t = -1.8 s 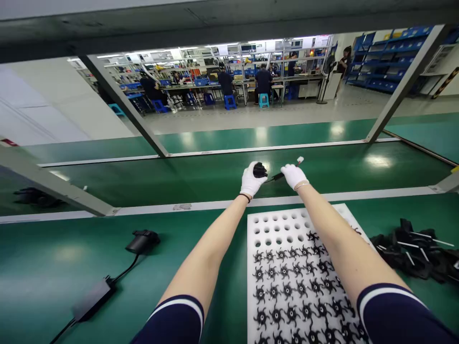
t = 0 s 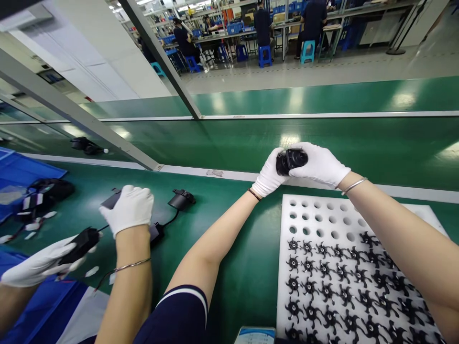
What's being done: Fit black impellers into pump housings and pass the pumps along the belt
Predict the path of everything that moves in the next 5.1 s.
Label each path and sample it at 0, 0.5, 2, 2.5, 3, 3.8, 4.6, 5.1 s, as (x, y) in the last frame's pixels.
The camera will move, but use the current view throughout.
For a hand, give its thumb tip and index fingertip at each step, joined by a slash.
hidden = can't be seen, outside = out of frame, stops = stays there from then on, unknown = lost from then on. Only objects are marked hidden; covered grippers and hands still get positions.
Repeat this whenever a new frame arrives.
black pump housing cover: (298, 159) (289, 155) hidden hidden hidden hidden hidden hidden
black impeller rotor: hidden hidden hidden hidden (376, 236) outside outside outside
left hand: (295, 174)/(284, 150) (289, 172)/(277, 158) (289, 191)/(290, 178) (355, 232)/(359, 240) (368, 236)/(371, 237) outside/(364, 321) outside/(367, 316) outside
right hand: (292, 171)/(288, 149) (287, 168)/(282, 147) outside unknown

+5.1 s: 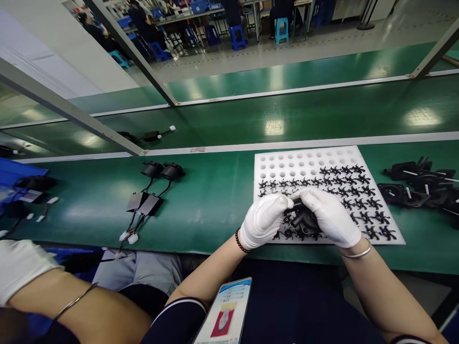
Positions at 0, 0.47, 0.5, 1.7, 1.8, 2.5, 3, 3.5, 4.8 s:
black pump housing cover: (306, 220) (307, 219) (307, 219) (298, 202) (298, 202) (320, 195) (321, 200) (316, 200) (319, 186)
black impeller rotor: (294, 203) (287, 204) (286, 204) (283, 203) (282, 203) (273, 191) (288, 204) (288, 201) (317, 182)
left hand: (287, 210)/(290, 199) (291, 213)/(275, 178) (290, 212)/(274, 177) (277, 188)/(290, 207) (278, 191)/(288, 204) (275, 190)/(277, 188) (281, 200)/(283, 195) (283, 204)/(280, 193) (269, 213)/(283, 202)
right hand: (299, 195)/(290, 199) (288, 210)/(282, 195) (291, 208)/(285, 194) (288, 204)/(280, 187) (287, 204)/(280, 194) (325, 185)/(326, 174) (331, 185)/(318, 183) (327, 187)/(314, 180) (328, 169)/(312, 180)

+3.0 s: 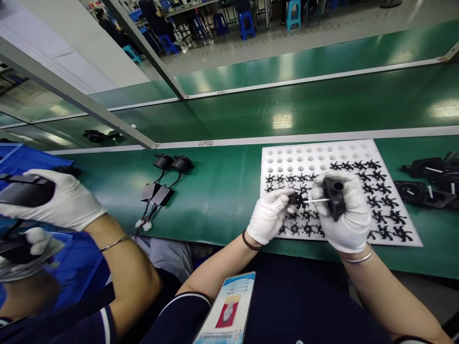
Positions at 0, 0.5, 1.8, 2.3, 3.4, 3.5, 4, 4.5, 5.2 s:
black pump housing cover: (334, 197) (327, 196) (331, 181) (333, 181) outside outside (276, 103) (263, 107) (263, 107)
black impeller rotor: (296, 200) (296, 196) (328, 177) (330, 178) hidden hidden hidden hidden hidden
black pump body with cable and driver box: hidden (182, 162) (182, 162) (204, 160) (223, 28) (242, 28) (275, 104) (266, 112) (266, 112)
black pump housing cover: hidden hidden hidden hidden hidden hidden hidden (420, 168) outside
left hand: (289, 195)/(291, 190) (291, 199)/(288, 188) (277, 208)/(290, 197) (212, 164)/(198, 158) (240, 44)/(225, 28) (263, 53)/(228, 13) (283, 118)/(274, 109) (298, 133)/(297, 123) unknown
right hand: (344, 181)/(330, 178) (340, 182)/(325, 175) (341, 164)/(323, 175) (340, 162)/(319, 169) (257, 132)/(263, 120) (282, 110)/(287, 101) (318, 121)/(318, 112) (428, 170)/(416, 163) outside

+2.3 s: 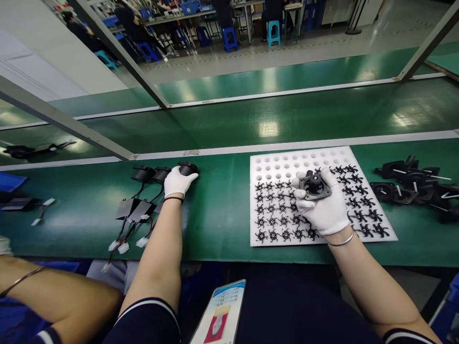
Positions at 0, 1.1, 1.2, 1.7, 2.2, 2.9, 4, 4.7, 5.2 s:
black pump housing cover: (315, 186) (197, 8) (226, 15) (263, 102) (174, 140) stops
black pump body with cable and driver box: (188, 170) (206, 48) (223, 44) (261, 107) (179, 143) stops
black pump housing cover: hidden hidden hidden hidden (386, 170) (422, 189) (339, 172) (323, 180) (321, 177)
black impeller rotor: hidden hidden hidden hidden hidden hidden (314, 210) (309, 219) (312, 219)
left hand: (197, 174)/(181, 168) (222, 62)/(207, 46) (245, 69)/(210, 32) (267, 127)/(258, 119) (282, 141)/(280, 132) unknown
right hand: (320, 167)/(303, 175) (242, 141)/(248, 129) (266, 120)/(270, 112) (299, 129)/(299, 121) (392, 171)/(383, 165) (433, 189)/(432, 179) (347, 165)/(331, 170) (337, 163)/(310, 173) (335, 160)/(312, 168)

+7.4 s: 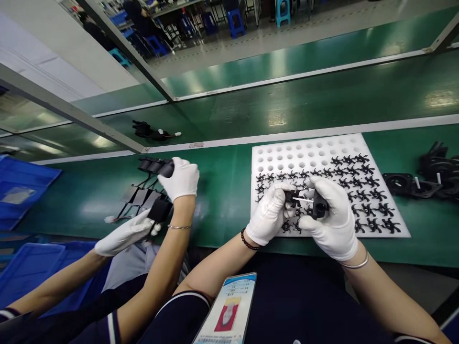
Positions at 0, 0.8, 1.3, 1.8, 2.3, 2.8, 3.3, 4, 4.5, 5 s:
black pump housing cover: (319, 204) (327, 198) (339, 182) (358, 170) (179, 164) (174, 147) (181, 135) outside (220, 50) (228, 107)
black impeller rotor: (293, 199) (294, 198) (328, 178) (345, 170) (300, 164) (243, 149) hidden hidden hidden hidden
black pump body with cable and driver box: (166, 169) (166, 169) (166, 169) (190, 161) (194, 160) (197, 159) (189, 138) outside (216, 53) (233, 113)
left hand: (285, 188)/(292, 190) (299, 206)/(299, 192) (300, 232)/(304, 189) (200, 165)/(185, 155) (205, 167)/(199, 160) (204, 158)/(206, 152) (201, 151)/(202, 132) (155, 20)/(158, 8) (245, 76)/(228, 63) (235, 109)/(231, 110)
right hand: (298, 226)/(322, 182) (306, 220)/(319, 178) (345, 167)/(321, 170) (357, 162)/(337, 160) (309, 151)/(295, 154) (250, 133)/(243, 142) (250, 125)/(243, 133) (227, 136)/(228, 120) (272, 85)/(271, 91) (382, 142)/(396, 133)

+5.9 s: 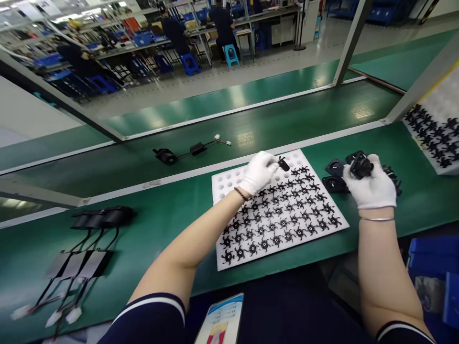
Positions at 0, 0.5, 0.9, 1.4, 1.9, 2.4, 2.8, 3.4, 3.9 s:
black pump housing cover: (361, 166) (268, 214) (263, 223) (264, 243) (273, 198) (265, 218) (266, 220) (263, 218) (255, 214)
black impeller rotor: (283, 164) (260, 196) (247, 217) (248, 227) (233, 209) (245, 218) (247, 221) (248, 221) (245, 218)
left hand: (277, 168)/(276, 170) (255, 203)/(254, 198) (245, 226)/(255, 201) (250, 227)/(249, 219) (230, 207)/(230, 190) (244, 220)/(235, 191) (247, 222)/(247, 198) (256, 227)/(252, 207) (254, 222)/(252, 209)
right hand: (375, 160)/(371, 158) (255, 201)/(257, 189) (252, 217)/(247, 206) (253, 204)/(253, 218) (279, 184)/(277, 181) (263, 194)/(261, 195) (265, 193)/(261, 193) (258, 192)/(256, 195) (257, 194)/(249, 189)

